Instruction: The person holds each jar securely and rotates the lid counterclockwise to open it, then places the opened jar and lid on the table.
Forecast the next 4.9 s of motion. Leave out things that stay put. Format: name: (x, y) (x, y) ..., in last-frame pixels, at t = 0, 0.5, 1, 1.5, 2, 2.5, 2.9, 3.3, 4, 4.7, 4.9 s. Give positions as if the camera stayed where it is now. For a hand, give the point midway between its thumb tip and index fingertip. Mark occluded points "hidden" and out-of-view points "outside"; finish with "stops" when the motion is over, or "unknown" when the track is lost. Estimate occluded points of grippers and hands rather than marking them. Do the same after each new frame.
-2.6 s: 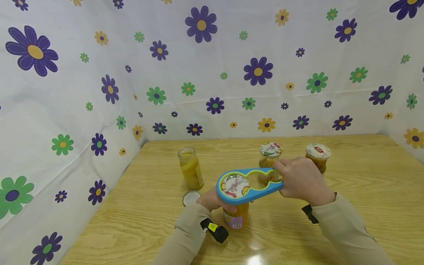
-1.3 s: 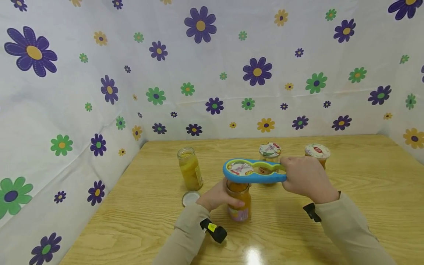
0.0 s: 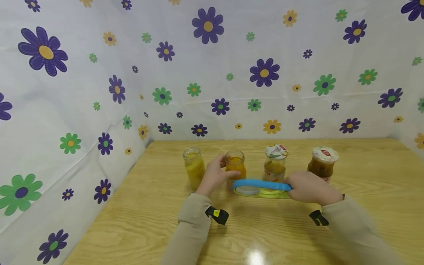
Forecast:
blue and green jar opener: (265, 188) (257, 194) (256, 194) (262, 182) (281, 158) (290, 152) (291, 151) (290, 151) (292, 149) stops
white patterned jar lid: (246, 190) (240, 197) (241, 226) (241, 226) (241, 226) (244, 228) (247, 227) (243, 201) (236, 197) (224, 197) (224, 197)
right hand: (277, 188) (266, 192) (266, 191) (270, 183) (293, 169) (302, 164) (302, 164) (302, 163) (302, 161) (306, 162) (306, 161)

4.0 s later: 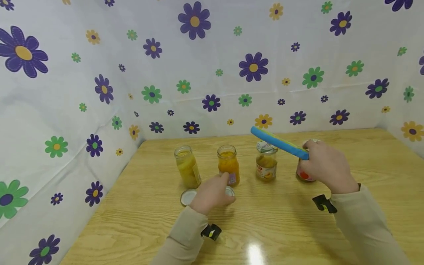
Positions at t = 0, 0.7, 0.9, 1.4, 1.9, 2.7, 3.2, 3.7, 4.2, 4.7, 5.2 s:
blue and green jar opener: (282, 144) (285, 142) (284, 142) (283, 144) (278, 157) (277, 166) (273, 165) (274, 167) (273, 166) (273, 166) (276, 173)
white patterned jar lid: (229, 193) (216, 193) stops
jar of yellow fruit slices: (266, 165) (268, 165) (268, 165) (266, 172) (259, 190) (255, 189) (253, 189) (254, 192) (252, 192) (250, 192) (251, 201)
white fruit-print jar lid: (266, 147) (267, 148) (268, 148) (266, 155) (258, 171) (256, 162) (253, 161) (254, 163) (252, 163) (251, 163) (255, 173)
left hand: (225, 186) (257, 153) (261, 152) (258, 161) (254, 177) (254, 166) (253, 165) (252, 160) (255, 166) (255, 169) (256, 178)
right hand: (291, 155) (295, 156) (295, 154) (294, 156) (289, 163) (290, 168) stops

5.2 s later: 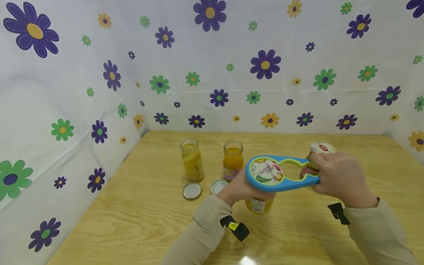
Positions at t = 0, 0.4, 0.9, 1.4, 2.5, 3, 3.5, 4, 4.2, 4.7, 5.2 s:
blue and green jar opener: (285, 173) (285, 171) (285, 166) (286, 164) (298, 164) (307, 195) (294, 202) (291, 199) (290, 198) (291, 197) (310, 174)
jar of yellow fruit slices: (260, 199) (261, 198) (262, 190) (262, 185) (262, 180) (271, 172) (274, 165) stops
white fruit-print jar lid: (266, 172) (266, 169) (267, 159) hidden hidden hidden (275, 204) (274, 199) (274, 204) (270, 240) (270, 240)
left hand: (264, 177) (264, 178) (264, 176) (263, 171) (257, 167) (265, 166) (265, 157) (265, 156) (265, 156) (265, 156) (262, 153)
right hand: (300, 167) (295, 167) (295, 171) (299, 171) (310, 174) (316, 196) (302, 198) (297, 197) (296, 196) (297, 194) (316, 177)

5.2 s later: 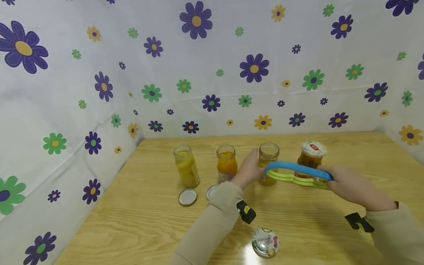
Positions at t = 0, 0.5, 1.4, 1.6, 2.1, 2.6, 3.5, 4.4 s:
blue and green jar opener: (301, 174) (325, 149) (325, 142) (323, 142) (320, 144) (318, 147) (316, 147) (313, 150)
white fruit-print jar lid: (265, 242) (265, 242) (270, 243) (270, 238) (266, 190) (270, 195) (270, 199) hidden
left hand: (254, 156) (262, 204) (259, 238) (259, 232) (259, 189) (260, 192) (270, 187) (300, 156)
right hand: (307, 177) (335, 158) (335, 157) (335, 158) (330, 159) (325, 159) stops

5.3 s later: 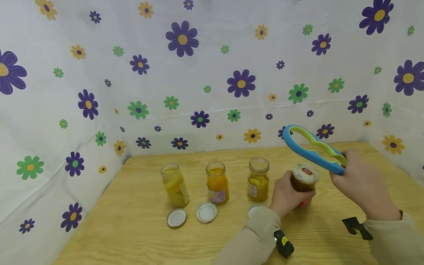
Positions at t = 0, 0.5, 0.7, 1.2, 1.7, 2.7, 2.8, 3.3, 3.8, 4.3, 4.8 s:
blue and green jar opener: (316, 150) (305, 148) (293, 150) (267, 166) (263, 169) (257, 175) (258, 175) (257, 175) (267, 181) (270, 184) (271, 189)
brown jar with pink label: (303, 190) (283, 187) (256, 180) (241, 184) (238, 184) (234, 190) (235, 190) (236, 191) (246, 209) (248, 213) (250, 219)
white lid with red logo: (306, 173) (287, 165) (259, 158) (247, 161) (244, 164) (238, 170) (238, 170) (238, 171) (246, 181) (249, 183) (251, 190)
left hand: (294, 180) (278, 174) (254, 168) (237, 172) (236, 173) (236, 175) (236, 175) (236, 176) (248, 187) (251, 190) (251, 197)
right hand: (323, 163) (314, 160) (301, 161) (280, 170) (276, 172) (278, 181) (279, 181) (279, 180) (287, 179) stops

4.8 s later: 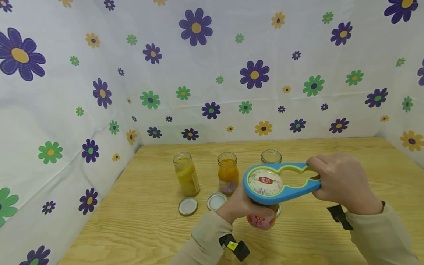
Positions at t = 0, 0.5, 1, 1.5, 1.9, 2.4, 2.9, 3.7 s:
blue and green jar opener: (285, 182) (285, 167) (285, 166) (286, 167) (284, 168) (284, 168) (290, 168) (313, 171)
brown jar with pink label: (262, 211) (263, 197) (261, 193) (261, 193) (261, 193) (262, 193) (274, 200) (291, 220)
white lid with red logo: (265, 182) (267, 160) hidden hidden hidden hidden hidden hidden
left hand: (264, 189) (265, 185) (262, 181) (263, 181) (262, 180) (264, 179) (275, 190) (291, 210)
right hand: (305, 173) (300, 170) (296, 170) (295, 171) (295, 171) (295, 172) (301, 171) (325, 177)

